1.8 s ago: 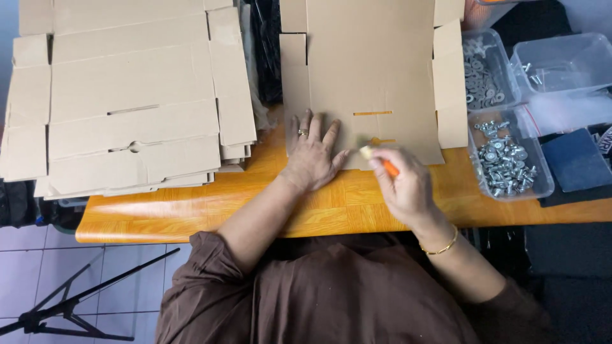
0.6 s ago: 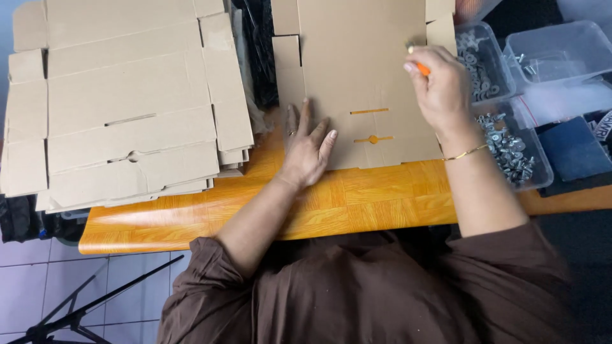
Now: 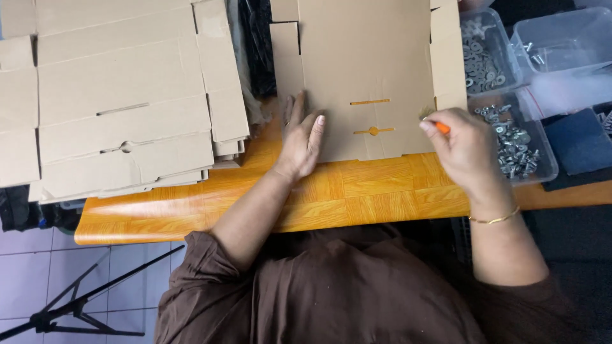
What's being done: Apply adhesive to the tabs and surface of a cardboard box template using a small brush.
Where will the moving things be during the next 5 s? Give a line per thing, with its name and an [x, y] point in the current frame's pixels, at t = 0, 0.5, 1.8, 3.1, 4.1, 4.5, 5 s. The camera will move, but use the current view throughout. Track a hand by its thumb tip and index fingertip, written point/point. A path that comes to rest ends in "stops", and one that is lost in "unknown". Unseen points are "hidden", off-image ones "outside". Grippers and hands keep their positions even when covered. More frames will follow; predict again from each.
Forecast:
small brush with cream and orange handle: [432, 121] [346, 175] [336, 124] hidden [387, 71] [402, 110] [405, 138]
left hand: [321, 122]/[325, 117] [310, 118]/[315, 105] [302, 114]/[310, 103] [309, 114]/[307, 99] [311, 116]/[307, 100] [308, 114]/[306, 99] [307, 113]/[307, 100]
right hand: [427, 122]/[428, 121] [356, 169]/[353, 164] [336, 121]/[334, 117] unknown

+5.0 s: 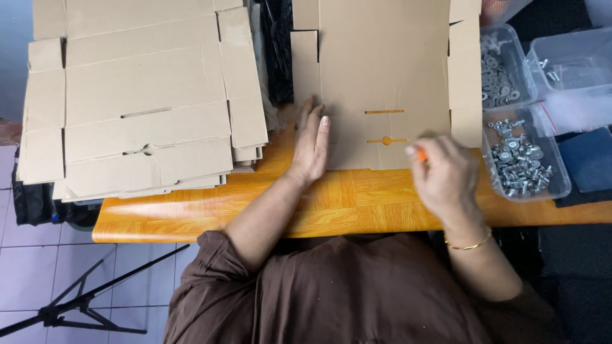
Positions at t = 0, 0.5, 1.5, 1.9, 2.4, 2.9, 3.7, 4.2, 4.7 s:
small brush with cream and orange handle: [421, 150] [434, 151] [471, 157] [362, 184] [365, 137] [367, 105] [427, 111] [482, 138] [445, 152]
left hand: [325, 121]/[324, 108] [337, 126]/[327, 112] [347, 141]/[332, 118] [313, 109]/[321, 105] [299, 101]/[314, 99] [299, 107]/[312, 100] [331, 122]/[330, 105] [334, 120]/[339, 114] [334, 120]/[337, 114]
right hand: [412, 152]/[414, 149] [428, 145]/[433, 144] [473, 131]/[469, 141] [367, 179]/[361, 173] [366, 144]/[364, 135] [357, 117]/[356, 108] [435, 96]/[438, 96] [487, 121]/[482, 124] [436, 154]/[436, 153]

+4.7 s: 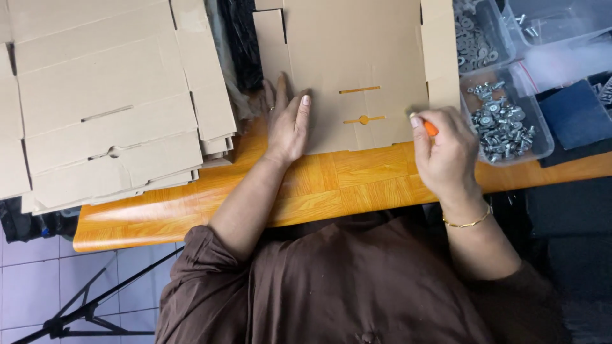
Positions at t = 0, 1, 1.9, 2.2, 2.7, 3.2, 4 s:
small brush with cream and orange handle: [421, 120] [517, 116] stops
left hand: [307, 99]/[311, 93] [312, 108]/[302, 96] [311, 106]/[302, 98] [312, 105]/[301, 95] [320, 112]/[303, 87] [321, 120]/[303, 89] [329, 144]/[312, 108]
right hand: [410, 123]/[410, 122] [514, 139]/[524, 126] [340, 121]/[343, 113] [340, 115]/[347, 107] [354, 109]/[363, 95] [358, 112]/[365, 96] [479, 97]/[483, 89]

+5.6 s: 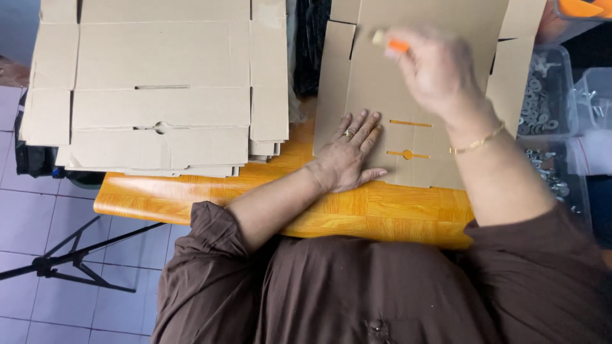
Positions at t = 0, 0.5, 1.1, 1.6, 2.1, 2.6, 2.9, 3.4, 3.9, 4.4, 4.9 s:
small brush with cream and orange handle: [386, 40] [381, 53] [375, 68] [484, 41] [516, 114] [525, 166] [504, 181] [499, 144] [492, 173] [396, 119] [377, 51]

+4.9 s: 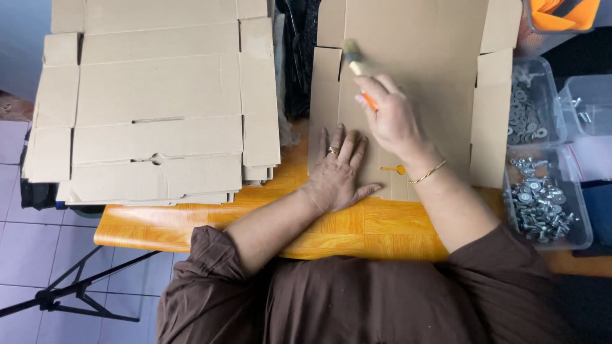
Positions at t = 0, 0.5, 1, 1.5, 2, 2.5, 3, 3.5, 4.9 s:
small brush with cream and orange handle: [360, 75] [352, 56] [360, 45] [386, 24] [426, 20] [479, 28] [484, 23] [454, 24] [393, 161]
left hand: [382, 188]/[365, 137] [381, 189]/[365, 136] [380, 189]/[365, 137] [380, 189]/[365, 138] [381, 188]/[365, 138] [382, 188]/[366, 138] [380, 188]/[365, 138] [380, 188]/[365, 138] [322, 132]/[313, 101]
right hand: [369, 90]/[366, 74] [360, 74]/[356, 54] [371, 54]/[368, 36] [384, 41]/[388, 21] [417, 35]/[425, 17] [468, 36]/[477, 22] [469, 30]/[479, 15] [445, 35]/[451, 20] [393, 164]/[387, 153]

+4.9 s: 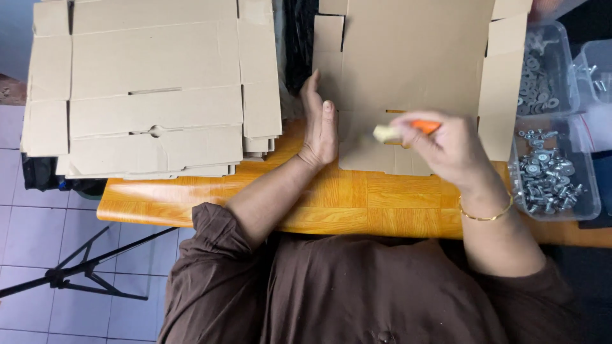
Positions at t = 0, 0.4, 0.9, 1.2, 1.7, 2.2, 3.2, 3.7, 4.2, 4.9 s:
small brush with cream and orange handle: [399, 130] [366, 155] [500, 120] [486, 72] [509, 129] [462, 148] [489, 135] [492, 154] [481, 107] [370, 81]
left hand: [325, 102]/[315, 70] [334, 108]/[329, 73] [381, 133]/[365, 92] [381, 134]/[365, 93] [381, 133]/[364, 93] [376, 124]/[364, 98] [369, 120]/[362, 100] [369, 120]/[364, 100] [373, 123]/[362, 102] [380, 133]/[356, 94]
right hand: [399, 133]/[392, 121] [371, 168]/[363, 152] [494, 125]/[495, 118] [477, 89]/[483, 71] [505, 146]/[510, 131] [450, 155]/[455, 144] [479, 144]/[482, 140] [483, 153]/[482, 151] [461, 124]/[471, 108] [383, 97]/[376, 75]

